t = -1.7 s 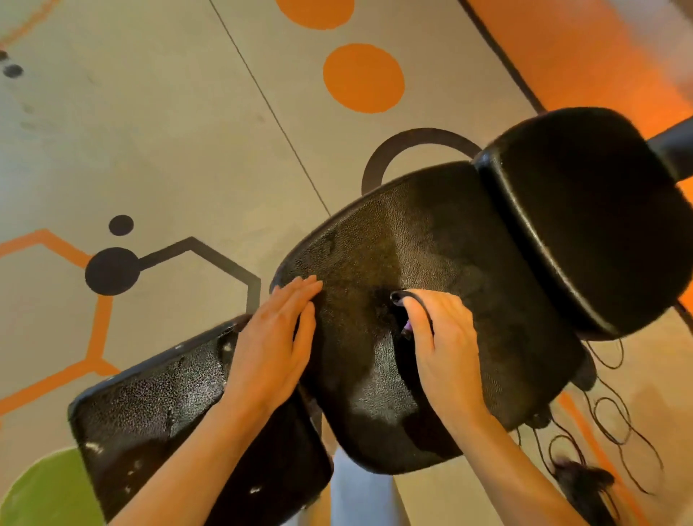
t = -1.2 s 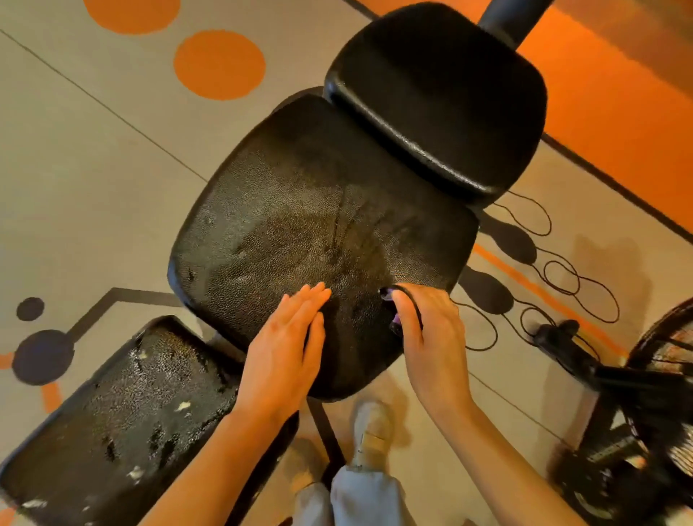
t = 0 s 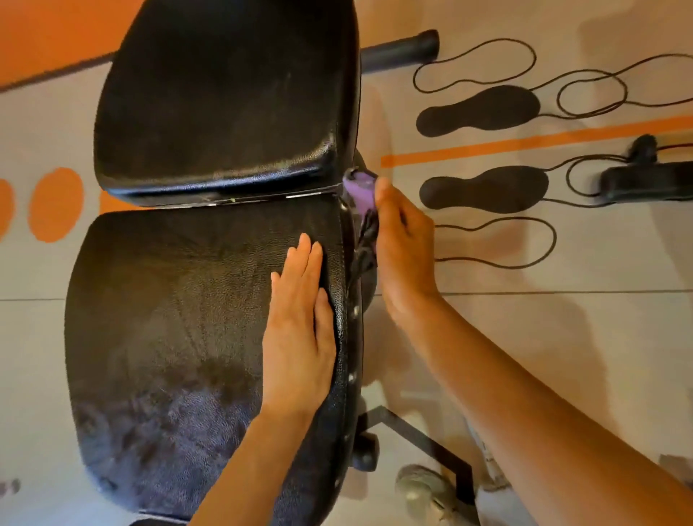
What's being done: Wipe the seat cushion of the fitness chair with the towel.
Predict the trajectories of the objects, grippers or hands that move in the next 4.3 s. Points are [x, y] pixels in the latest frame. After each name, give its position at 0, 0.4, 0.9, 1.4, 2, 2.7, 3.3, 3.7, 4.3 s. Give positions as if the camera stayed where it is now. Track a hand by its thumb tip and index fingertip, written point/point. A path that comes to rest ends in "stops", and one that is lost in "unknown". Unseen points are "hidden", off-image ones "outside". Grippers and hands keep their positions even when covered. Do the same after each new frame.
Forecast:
purple towel with black trim: [362, 197] [332, 258] [342, 220] [353, 261] [345, 404] [338, 419] [323, 495] [339, 479] outside
left hand: [318, 289]/[315, 244] [314, 291]/[314, 245] [315, 290]/[314, 247] [309, 290]/[304, 247] [302, 414]/[299, 363] [300, 415]/[297, 363] [271, 492]/[270, 442] stops
right hand: [379, 184]/[349, 187] [337, 248]/[340, 212] [347, 210]/[347, 183] [357, 256]/[358, 223] [340, 414]/[356, 366] [335, 418]/[352, 376] [328, 479]/[353, 443] [328, 476]/[359, 438] outside/[350, 489]

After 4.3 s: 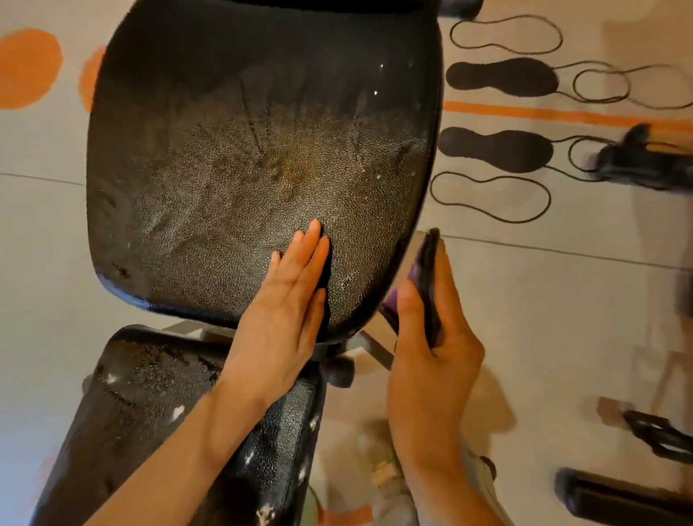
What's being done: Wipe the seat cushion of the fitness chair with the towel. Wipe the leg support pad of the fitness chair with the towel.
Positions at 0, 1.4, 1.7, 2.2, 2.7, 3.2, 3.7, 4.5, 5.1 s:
purple towel with black trim: [418, 289] [304, 300] [254, 293] [197, 291] [218, 318] [158, 352] [171, 364] [243, 400] [226, 384]
left hand: [320, 289]/[325, 236] [207, 415]/[168, 370] [199, 440]/[161, 401] [195, 441]/[156, 399] [183, 452]/[138, 405] [132, 482]/[98, 436] [133, 483]/[94, 437] [118, 492]/[80, 442] [108, 502]/[102, 438]
right hand: [409, 283]/[441, 239] [333, 329]/[301, 338] [286, 319]/[253, 322] [230, 331]/[219, 329] [238, 340]/[209, 329] [142, 341]/[141, 336] [158, 353]/[149, 334] [230, 388]/[227, 360] [218, 433]/[226, 373]

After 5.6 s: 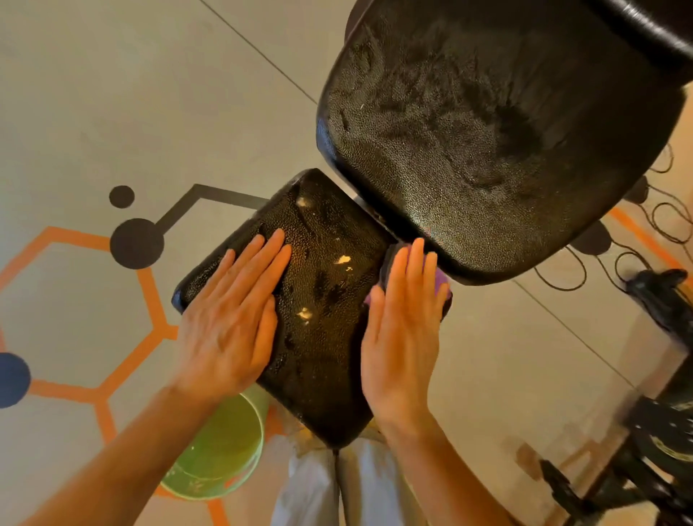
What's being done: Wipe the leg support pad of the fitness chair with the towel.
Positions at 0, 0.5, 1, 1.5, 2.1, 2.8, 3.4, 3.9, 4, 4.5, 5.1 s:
purple towel with black trim: [412, 273] [375, 340] [362, 347] [406, 277] [328, 301] [352, 273] [351, 246] [319, 188] [296, 216] [297, 245] [299, 249]
left hand: [270, 296]/[282, 246] [271, 293]/[284, 244] [272, 293]/[283, 245] [264, 289]/[275, 237] [242, 276]/[256, 228] [237, 283]/[249, 229] [224, 284]/[228, 232] [228, 285]/[231, 233] [221, 284]/[225, 231] [208, 298]/[213, 247] [206, 297]/[209, 246]
right hand: [384, 289]/[411, 253] [327, 357]/[361, 319] [317, 375]/[344, 327] [365, 292]/[392, 252] [269, 332]/[290, 282] [312, 273]/[342, 238] [319, 253]/[344, 211] [292, 189]/[316, 151] [257, 233]/[280, 189] [274, 260]/[286, 218] [275, 259]/[289, 214]

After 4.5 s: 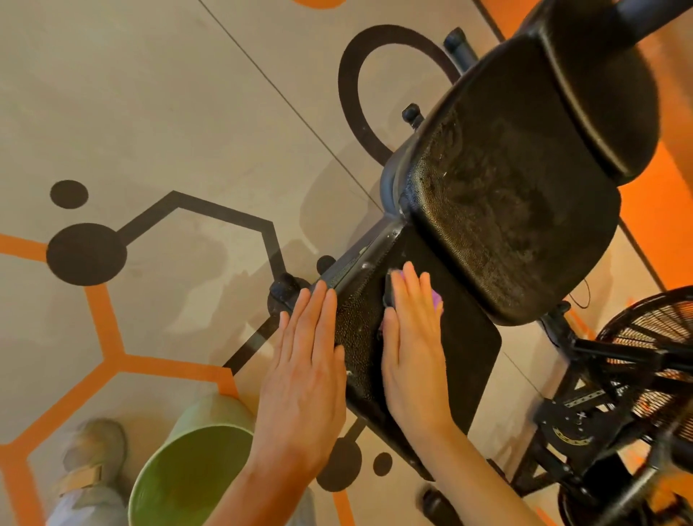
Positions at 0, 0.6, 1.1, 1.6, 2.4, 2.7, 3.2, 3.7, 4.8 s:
purple towel with black trim: [418, 298] [423, 302] [407, 242] [379, 240] [334, 281] [338, 291] [343, 329] [359, 375] [416, 452]
left hand: [334, 347]/[328, 293] [335, 346]/[327, 293] [336, 345]/[328, 290] [331, 359]/[306, 303] [303, 395]/[282, 335] [294, 411]/[281, 351] [278, 396]/[291, 336] [282, 376]/[304, 322] [311, 358]/[334, 327]
right hand: [395, 310]/[400, 270] [395, 309]/[410, 269] [395, 248]/[399, 216] [387, 230]/[373, 239] [324, 289]/[312, 309] [319, 310]/[306, 282] [319, 370]/[317, 321] [353, 407]/[329, 366] [396, 463]/[381, 425]

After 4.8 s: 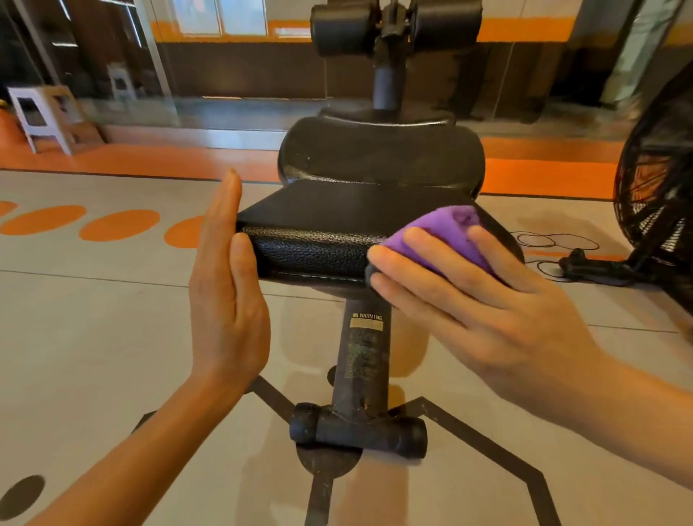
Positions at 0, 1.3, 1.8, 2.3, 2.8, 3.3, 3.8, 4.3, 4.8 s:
purple towel with black trim: [439, 241] [541, 241] [511, 216] [490, 198] [503, 199] [517, 215] [476, 194] [459, 185] [467, 194]
right hand: [450, 291]/[384, 263] [540, 255]/[502, 213] unknown

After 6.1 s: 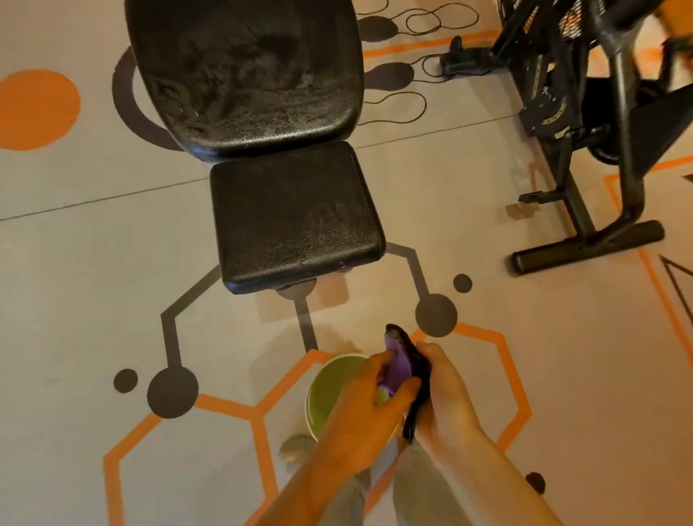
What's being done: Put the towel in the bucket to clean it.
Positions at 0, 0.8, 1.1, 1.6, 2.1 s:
purple towel with black trim: [403, 371] [415, 415] [410, 413] [397, 394] [381, 385]
left hand: [435, 378]/[410, 356] [397, 418]/[412, 413] [362, 404]/[368, 405] [357, 390]/[371, 383] [361, 386]/[368, 375]
right hand: [415, 345]/[386, 342] [427, 412]/[421, 401] [450, 420]/[441, 414] [448, 415]/[431, 408] [405, 393]/[394, 389]

